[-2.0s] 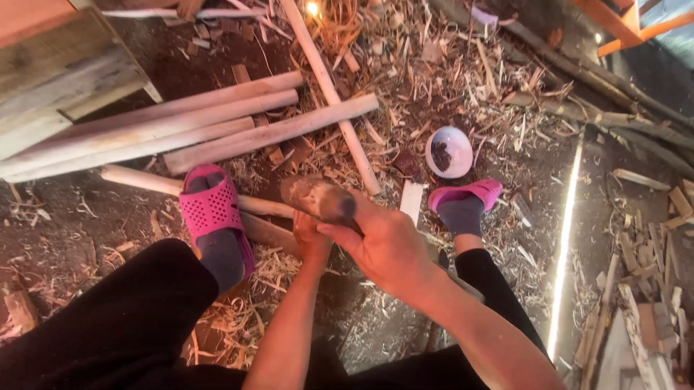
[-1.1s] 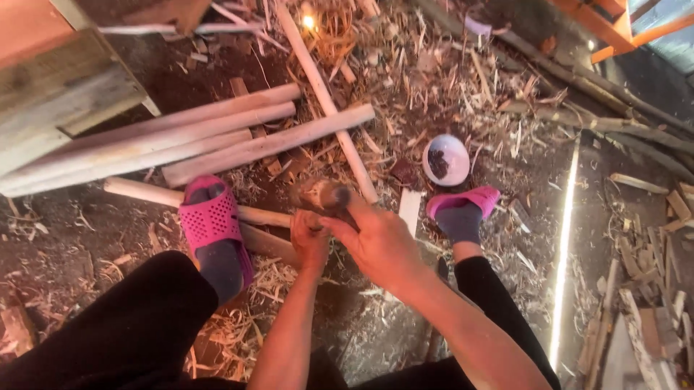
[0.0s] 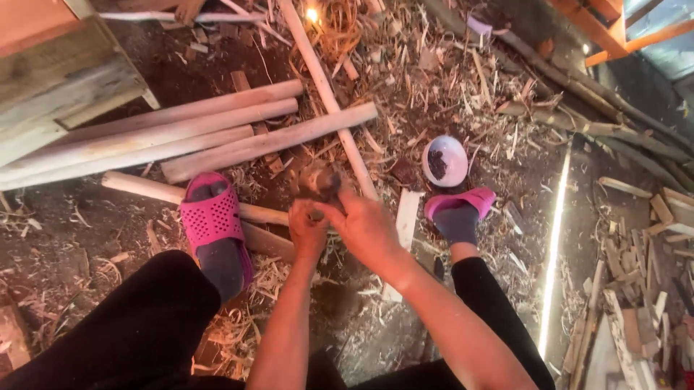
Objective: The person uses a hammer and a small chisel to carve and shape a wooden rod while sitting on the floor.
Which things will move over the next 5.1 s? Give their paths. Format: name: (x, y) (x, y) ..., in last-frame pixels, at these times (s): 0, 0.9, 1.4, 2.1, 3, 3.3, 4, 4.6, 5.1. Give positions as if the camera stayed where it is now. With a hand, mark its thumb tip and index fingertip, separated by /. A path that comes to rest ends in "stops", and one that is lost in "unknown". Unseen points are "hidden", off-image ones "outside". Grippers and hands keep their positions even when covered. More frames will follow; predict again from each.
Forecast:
long-handled metal hammer: (352, 213) (378, 229) (396, 288) (410, 263) (414, 247) (397, 250) (399, 243) stops
small wooden-handled chisel: (312, 218) (278, 214) (306, 212) (320, 215) (304, 226) (300, 225) (309, 223) (293, 222) (308, 198)
left hand: (330, 214)/(318, 211) (282, 195)/(277, 199) (330, 202)/(315, 209) (342, 211)/(332, 215) (323, 234)/(308, 233) (321, 229)/(308, 221) (331, 219)/(313, 222) (310, 215)/(300, 211) (320, 206)/(309, 206)
right hand: (316, 206)/(331, 193) (347, 214)/(358, 223) (380, 252)/(377, 266) (388, 228)/(386, 235) (350, 222)/(360, 210) (338, 224)/(346, 207) (348, 211)/(354, 213) (337, 225)/(345, 216) (373, 227)/(380, 230)

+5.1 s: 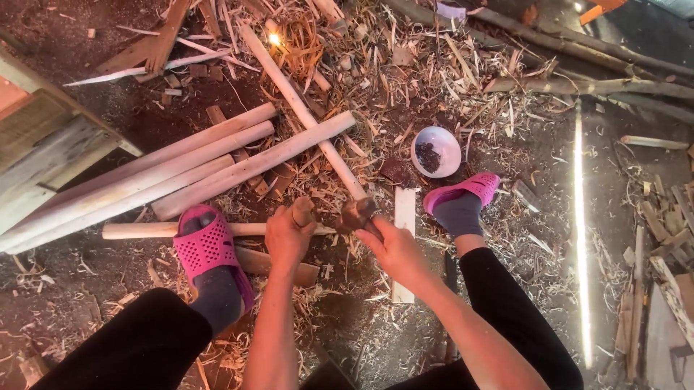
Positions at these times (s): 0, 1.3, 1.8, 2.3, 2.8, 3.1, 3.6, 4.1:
long-handled metal hammer: (384, 245) (380, 244) (393, 253) (388, 256) (382, 257) (376, 261) (371, 254) (373, 244)
small wooden-handled chisel: (300, 213) (309, 225) (309, 240) (309, 236) (306, 241) (300, 242) (298, 236) (303, 241)
left hand: (312, 219)/(303, 221) (328, 220)/(316, 222) (331, 233)/(314, 233) (333, 235)/(312, 230) (325, 236)/(308, 226) (324, 233)/(306, 222) (322, 231)/(309, 222) (325, 238)/(309, 231)
right hand: (353, 233)/(365, 234) (343, 227)/(354, 229) (325, 230)/(338, 219) (326, 238)/(342, 232) (314, 237)/(329, 228) (305, 251)/(323, 233) (303, 244)/(314, 231) (300, 241)/(313, 233)

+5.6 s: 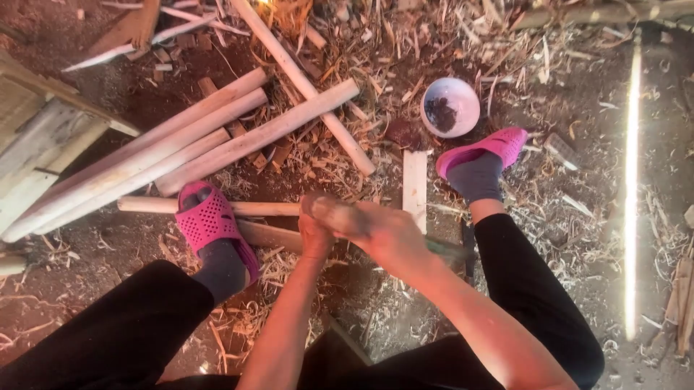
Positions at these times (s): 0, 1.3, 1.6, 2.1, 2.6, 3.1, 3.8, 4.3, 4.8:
long-handled metal hammer: (390, 236) (381, 232) (397, 220) (376, 234) (376, 233) (391, 209) (398, 239) (386, 234) (373, 221)
small wooden-handled chisel: (314, 217) (315, 209) (326, 219) (329, 222) (325, 218) (327, 199) (332, 214) (323, 222) (315, 212)
left hand: (340, 209)/(325, 199) (334, 205)/(321, 200) (348, 211)/(330, 204) (351, 214)/(332, 211) (341, 207)/(325, 202) (344, 189)/(337, 192) (346, 210)/(338, 212) (336, 207)/(327, 206) (334, 203)/(323, 208)
right hand: (349, 220)/(355, 214) (321, 221)/(342, 216) (319, 220)/(326, 205) (314, 220)/(324, 199) (314, 216)/(323, 194) (356, 204)/(367, 196) (337, 220)/(357, 216) (317, 229)/(335, 212) (310, 216)/(333, 201)

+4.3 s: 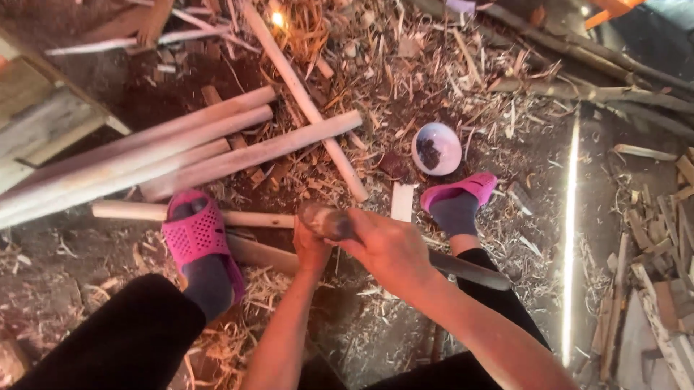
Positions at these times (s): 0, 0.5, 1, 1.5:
long-handled metal hammer: (401, 248) (390, 235) (385, 234) (378, 250)
small wooden-handled chisel: (314, 233) (307, 223) (295, 218) (289, 226)
left hand: (329, 219)/(320, 217) (327, 215)/(316, 219) (314, 212)/(301, 209) (313, 221)/(302, 222)
right hand: (334, 239)/(351, 224) (329, 226)/(349, 213) (320, 226)/(341, 214) (349, 238)/(361, 235)

